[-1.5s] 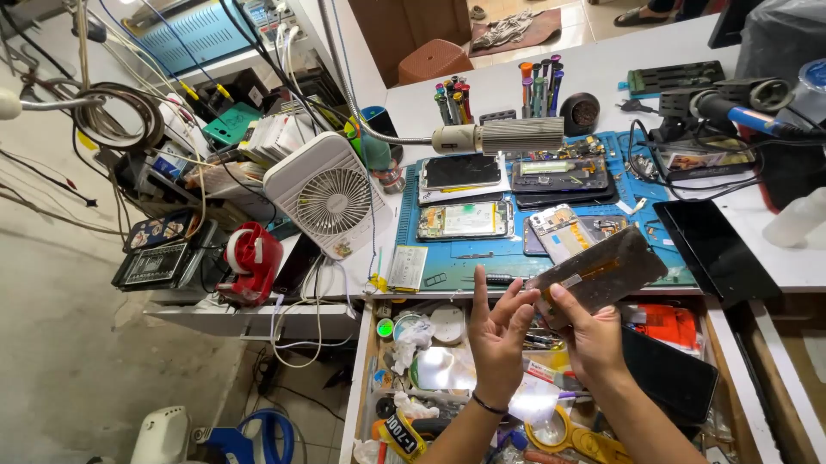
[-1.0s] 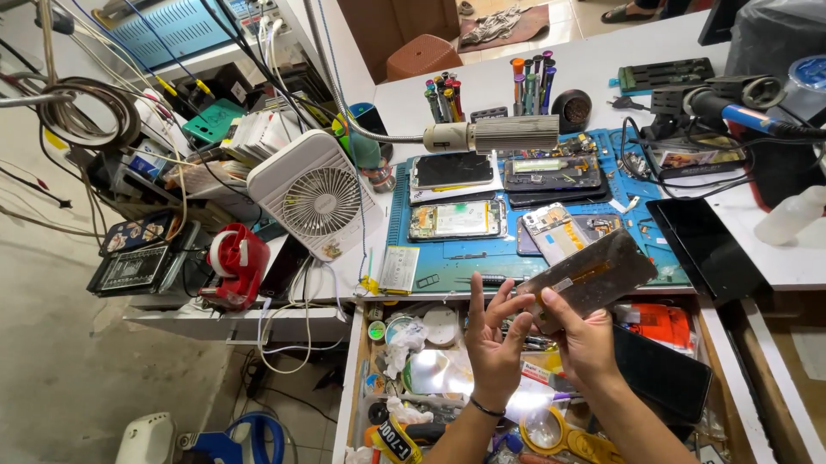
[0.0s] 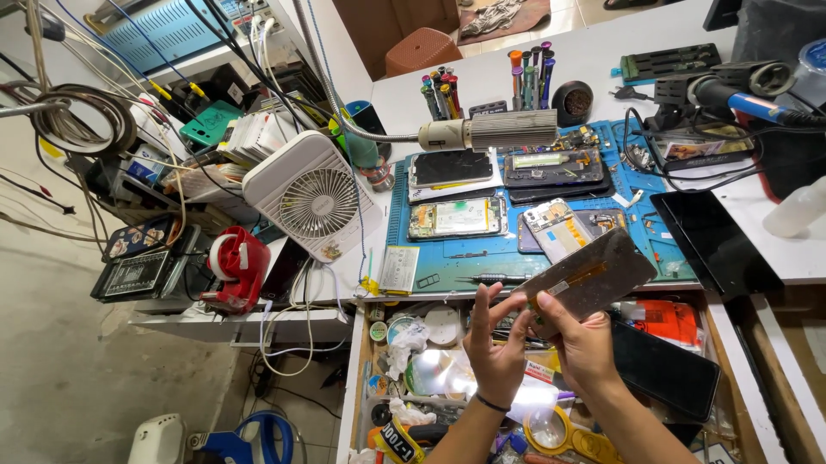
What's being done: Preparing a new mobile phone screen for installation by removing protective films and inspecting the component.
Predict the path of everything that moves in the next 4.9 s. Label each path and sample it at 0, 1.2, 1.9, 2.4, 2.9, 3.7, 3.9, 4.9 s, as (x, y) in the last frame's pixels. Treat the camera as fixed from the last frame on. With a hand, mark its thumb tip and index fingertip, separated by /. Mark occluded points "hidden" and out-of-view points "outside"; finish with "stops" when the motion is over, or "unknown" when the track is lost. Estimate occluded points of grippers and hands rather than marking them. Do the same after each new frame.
left hand: (528, 314)/(476, 290) (531, 312)/(502, 297) (526, 312)/(511, 294) (526, 311)/(492, 285) (512, 308)/(516, 297) (512, 310)/(504, 300) (513, 306)/(506, 291) (540, 320)/(542, 308)
right hand: (543, 299)/(539, 298) (542, 298)/(544, 285) (540, 299)/(541, 284) (541, 298)/(542, 287) (532, 306)/(529, 300) (539, 301)/(540, 285) (535, 304)/(534, 290) (553, 294)/(561, 281)

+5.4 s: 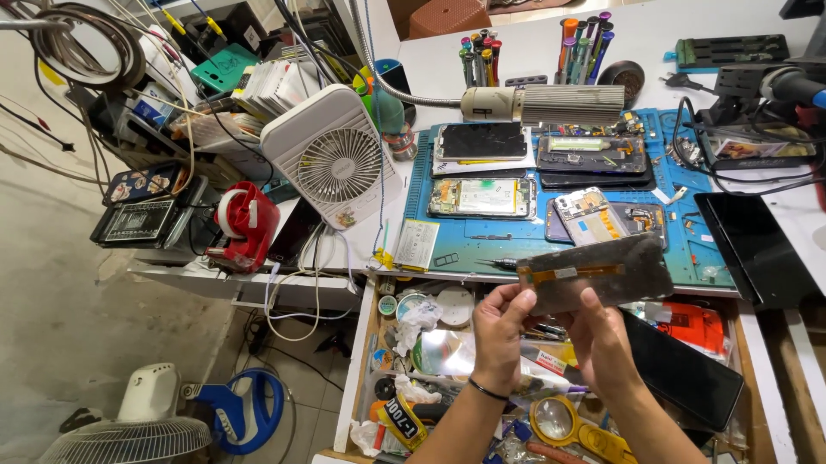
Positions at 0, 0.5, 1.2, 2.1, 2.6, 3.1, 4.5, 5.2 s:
phone screen panel with grey back and orange flex cable: (595, 275) (559, 351) (570, 363) (567, 347) (596, 326) (597, 328) (594, 325) (590, 328)
left hand: (532, 296)/(532, 289) (509, 306)/(510, 303) (531, 305)/(541, 300) (507, 287)/(496, 263) (262, 266)/(262, 249) (207, 236)/(211, 261) (195, 259)/(203, 263) (215, 248)/(207, 253)
right hand: (584, 296)/(554, 278) (640, 284)/(549, 301) (553, 308)/(554, 322) (565, 292)/(570, 304) (615, 271)/(612, 254) (612, 271)/(608, 253) (608, 268)/(604, 247) (604, 263)/(604, 265)

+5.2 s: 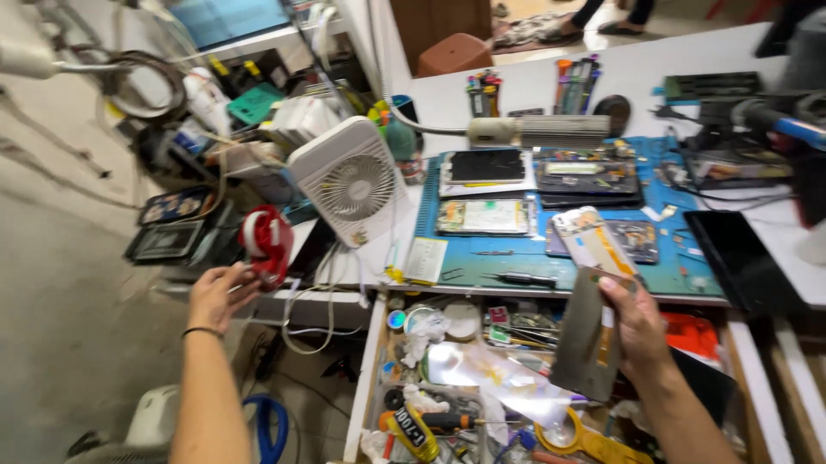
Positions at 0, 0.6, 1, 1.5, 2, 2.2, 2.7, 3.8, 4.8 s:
phone screen panel with grey back and orange flex cable: (592, 335) (592, 334) (595, 335) (606, 338) (594, 333) (592, 336) (598, 340) (568, 364) (562, 371)
left hand: (242, 264)/(235, 269) (233, 286)/(229, 276) (245, 286)/(236, 282) (233, 279)/(239, 283) (241, 280)/(237, 286) (242, 279)/(238, 286) (248, 280)/(242, 287) (546, 316)/(527, 252) (539, 325)/(501, 266)
right hand: (602, 274)/(603, 276) (608, 282)/(598, 269) (610, 283)/(600, 268) (615, 282)/(614, 268) (606, 280)/(597, 264) (606, 283)/(594, 268) (613, 286)/(603, 275) (555, 314)/(559, 329) (551, 323)/(547, 334)

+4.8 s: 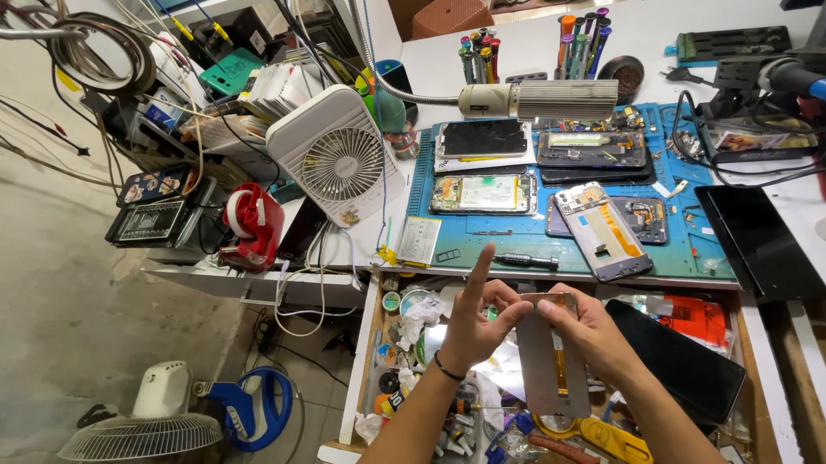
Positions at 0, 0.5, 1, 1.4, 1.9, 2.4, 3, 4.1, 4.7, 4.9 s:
left hand: (528, 308)/(488, 246) (528, 303)/(487, 244) (530, 305)/(486, 244) (526, 307)/(482, 232) (513, 312)/(475, 228) (514, 309)/(476, 228) (488, 285)/(476, 241) (518, 303)/(526, 305) (497, 286)/(510, 284) (517, 296)/(516, 285)
right hand: (541, 305)/(537, 315) (538, 306)/(536, 316) (537, 305)/(541, 323) (549, 301)/(548, 313) (542, 306)/(547, 323) (540, 307)/(544, 325) (558, 299)/(557, 311) (546, 302)/(552, 317) (554, 291)/(559, 304) (546, 295)/(555, 312)

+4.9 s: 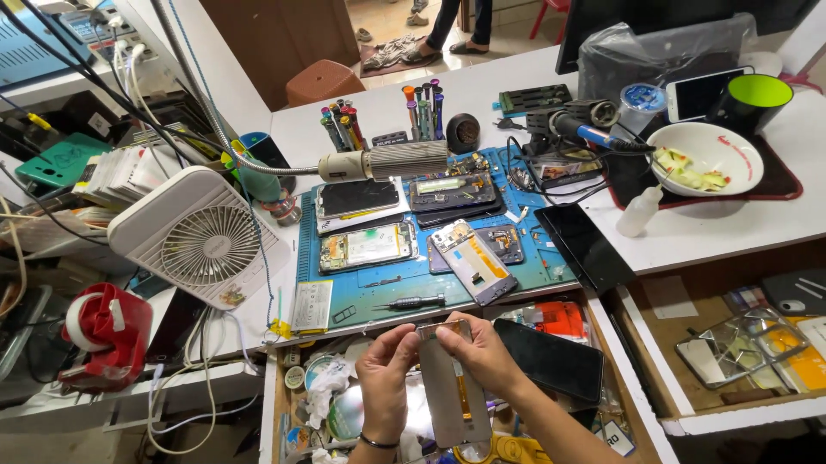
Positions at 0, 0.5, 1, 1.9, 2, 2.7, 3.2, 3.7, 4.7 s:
phone screen panel with grey back and orange flex cable: (453, 384) (452, 378) (422, 336) (419, 325) (427, 326) (435, 320) (436, 319) (378, 336) (425, 333)
left hand: (415, 338)/(414, 327) (417, 338)/(381, 300) (397, 331)/(347, 292) (405, 332)/(412, 323) (409, 334)/(420, 328) (412, 337)/(410, 309) (394, 325)/(411, 300) (345, 319)/(399, 306) (385, 330)/(418, 312)
right hand: (438, 331)/(450, 345) (443, 324)/(451, 339) (512, 287)/(455, 302) (443, 339)/(421, 333) (439, 339)/(426, 333) (447, 327)/(431, 324) (451, 321)/(436, 325) (457, 316)/(440, 313) (443, 337)/(433, 323)

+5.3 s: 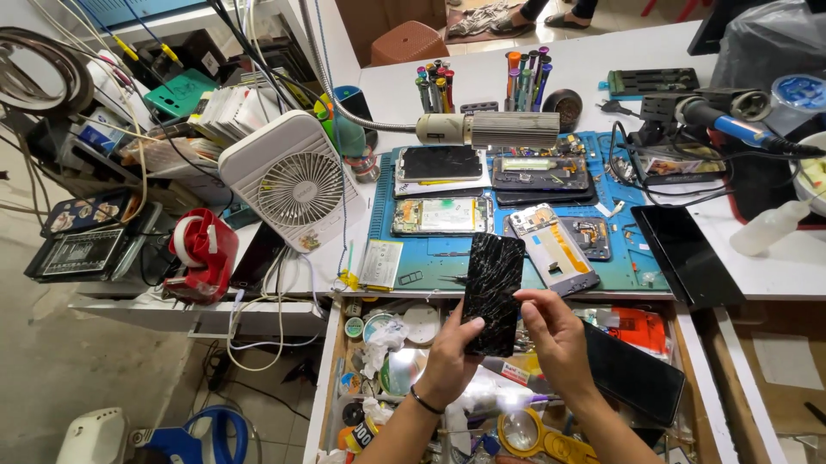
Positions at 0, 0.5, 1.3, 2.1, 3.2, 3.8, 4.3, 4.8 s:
phone screen panel with grey back and orange flex cable: (492, 295) (489, 291) (500, 292) (559, 289) hidden hidden hidden hidden
left hand: (487, 336)/(487, 314) (485, 333)/(485, 311) (490, 324)/(511, 290) (504, 346)/(504, 291) (520, 356)/(525, 324) (345, 320)/(357, 330) (300, 338)/(302, 308) (398, 279)/(357, 241)
right hand: (525, 309)/(515, 299) (519, 312)/(506, 315) (493, 339)/(511, 278) (545, 315)/(533, 268) (645, 245)/(654, 248) (513, 314)/(511, 290) (475, 348)/(504, 363) (475, 343)/(463, 320)

